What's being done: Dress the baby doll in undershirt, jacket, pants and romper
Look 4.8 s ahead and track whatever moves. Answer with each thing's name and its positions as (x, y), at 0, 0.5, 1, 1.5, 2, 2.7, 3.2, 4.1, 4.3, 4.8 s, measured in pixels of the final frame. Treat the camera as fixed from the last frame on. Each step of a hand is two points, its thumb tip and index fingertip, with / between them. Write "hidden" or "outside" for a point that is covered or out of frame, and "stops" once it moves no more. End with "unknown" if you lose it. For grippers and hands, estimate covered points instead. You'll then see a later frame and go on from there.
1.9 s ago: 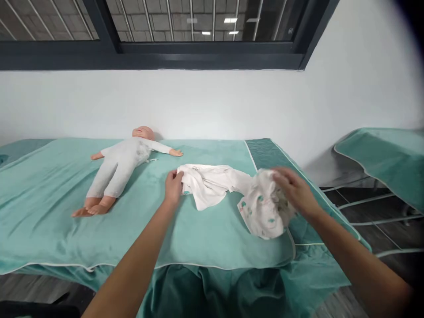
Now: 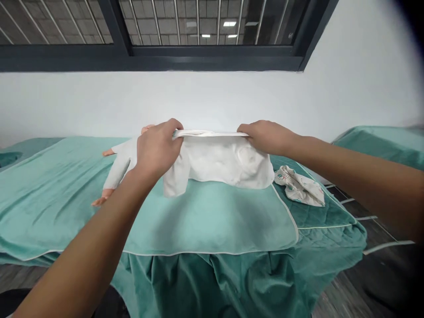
white printed baby jacket: (217, 159) (223, 174) (217, 185) (218, 177) (216, 172) (220, 168) (221, 168) (219, 167) (217, 168) (215, 168)
left hand: (181, 141)/(182, 136) (183, 152)/(174, 154) (203, 170)/(205, 167) (207, 163)/(202, 154) (208, 157)/(202, 153) (207, 181)/(207, 177) (205, 179)/(206, 176) (201, 180)/(206, 176) (201, 175)/(203, 169) (196, 164)/(195, 159)
right hand: (248, 139)/(241, 139) (267, 142)/(262, 141) (224, 176)/(219, 168) (225, 164)/(229, 155) (222, 157)/(225, 155) (243, 164)/(240, 159) (267, 152)/(267, 151) (244, 174)/(237, 170) (235, 178)/(231, 171) (237, 178)/(232, 173)

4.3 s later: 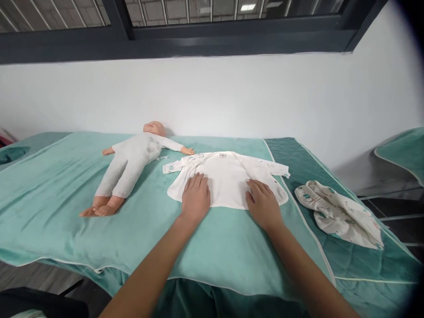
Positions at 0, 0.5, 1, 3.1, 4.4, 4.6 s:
baby doll with white cloth body: (135, 155) (135, 155) (135, 155) (230, 175) (234, 185) (237, 185)
white printed baby jacket: (227, 180) (224, 179) (224, 180) (224, 180) (200, 184) (200, 186)
left hand: (205, 185)/(208, 177) (201, 170)/(201, 163) (192, 214)/(193, 215) (208, 165)/(215, 172) (181, 163)/(184, 164) (181, 160)/(182, 160)
right hand: (248, 192)/(243, 182) (250, 192)/(244, 185) (260, 227)/(250, 214) (235, 139)/(240, 137) (193, 159)/(200, 158) (199, 160)/(206, 158)

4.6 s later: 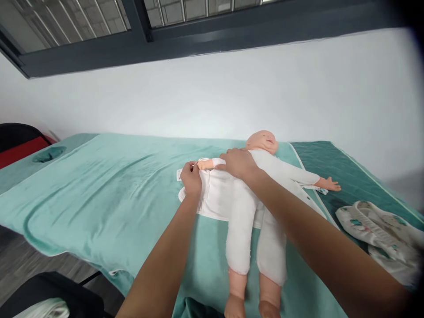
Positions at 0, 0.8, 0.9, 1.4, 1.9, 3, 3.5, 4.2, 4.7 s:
baby doll with white cloth body: (258, 196) (256, 193) (254, 190) (256, 187) (247, 183) (244, 188) (242, 193) (239, 187) (240, 190)
white printed baby jacket: (216, 194) (220, 191) (220, 192) (217, 196) (214, 192) (228, 190) (226, 163) (274, 196) (284, 183)
left hand: (196, 164)/(198, 164) (207, 163)/(207, 164) (211, 165)/(209, 165) (217, 166)/(218, 167) (234, 150)/(236, 146) (235, 155)/(237, 151) (293, 170)/(294, 162) (267, 156)/(273, 152) (266, 160)/(269, 159)
right hand: (216, 165)/(223, 163) (233, 157)/(232, 154) (255, 156)/(254, 150) (288, 167)/(283, 170) (273, 167)/(272, 161) (267, 169)/(262, 161) (262, 175)/(254, 165) (288, 172)/(291, 173) (324, 161)/(332, 172)

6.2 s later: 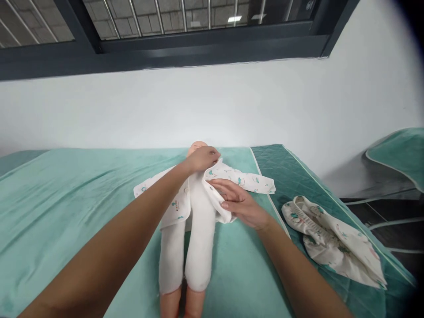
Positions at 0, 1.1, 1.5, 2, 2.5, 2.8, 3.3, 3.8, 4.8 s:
baby doll with white cloth body: (197, 212) (186, 235) (186, 235) (186, 235) (186, 235) (186, 235) (186, 235) (186, 235) (202, 203)
white printed baby jacket: (215, 181) (195, 194) (198, 192) (196, 196) (189, 195) (188, 199) (193, 196) (192, 197) (205, 179)
left hand: (218, 155)/(217, 161) (167, 236)/(171, 224) (174, 226)/(176, 226) (163, 233)/(164, 226) (162, 235)/(163, 235) (161, 233)/(163, 238) (164, 229)/(167, 238) (159, 212)/(164, 211) (172, 166)/(183, 166)
right hand: (223, 204)/(213, 182) (228, 215)/(230, 205) (230, 223)/(231, 214) (241, 231)/(235, 208) (204, 223)/(189, 208) (204, 200)/(201, 189) (197, 162)/(197, 166) (212, 196)/(210, 184) (230, 169)/(228, 171)

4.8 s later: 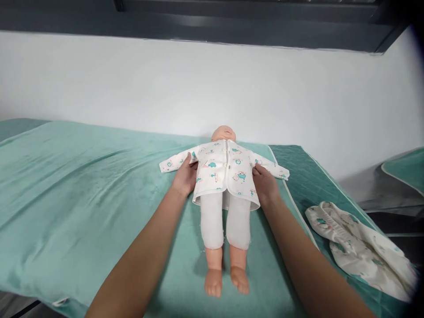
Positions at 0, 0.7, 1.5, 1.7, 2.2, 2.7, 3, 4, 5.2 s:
white printed baby jacket: (226, 170) (225, 168) (228, 170) (228, 171) (255, 176) (259, 182) (258, 183) hidden (192, 168)
white printed baby pants: (360, 248) (360, 248) (360, 248) (360, 248) (360, 248) (360, 248) (360, 248) outside outside
left hand: (192, 153)/(203, 154) (157, 160)/(154, 157) (203, 205)/(204, 183) (201, 200)/(206, 182) (181, 173)/(185, 172) (172, 187)/(167, 186) (178, 195)/(174, 188) unknown
right hand: (255, 164)/(252, 166) (291, 184)/(296, 181) (256, 200)/(256, 189) (257, 198)/(253, 187) (277, 182)/(271, 183) (297, 208)/(293, 209) (312, 240)/(315, 227) unknown

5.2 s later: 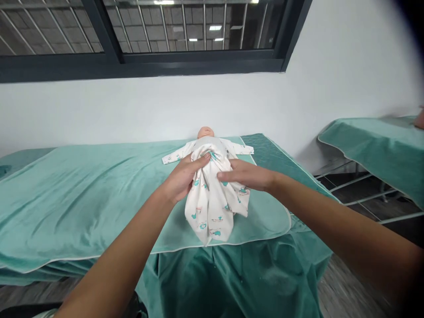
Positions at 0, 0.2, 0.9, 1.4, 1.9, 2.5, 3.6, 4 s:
baby doll with white cloth body: (207, 141) (207, 141) (207, 141) (207, 141) (207, 141) (212, 158) (211, 152) (211, 152)
white printed baby pants: (213, 196) (212, 200) (216, 189) (218, 195) (218, 215) (219, 215) (213, 185) (211, 180)
left hand: (213, 155)/(218, 151) (217, 165)/(222, 162) (213, 169)/(218, 163) (222, 173)/(225, 174) (227, 194)/(227, 193) (234, 195)/(235, 192) (213, 163)/(213, 160) (208, 153)/(206, 152)
right hand: (217, 173)/(209, 175) (215, 160)/(210, 163) (223, 151)/(211, 152) (227, 166)/(221, 164) (226, 199)/(223, 200) (235, 194)/(231, 188) (232, 166)/(233, 165) (211, 161)/(212, 159)

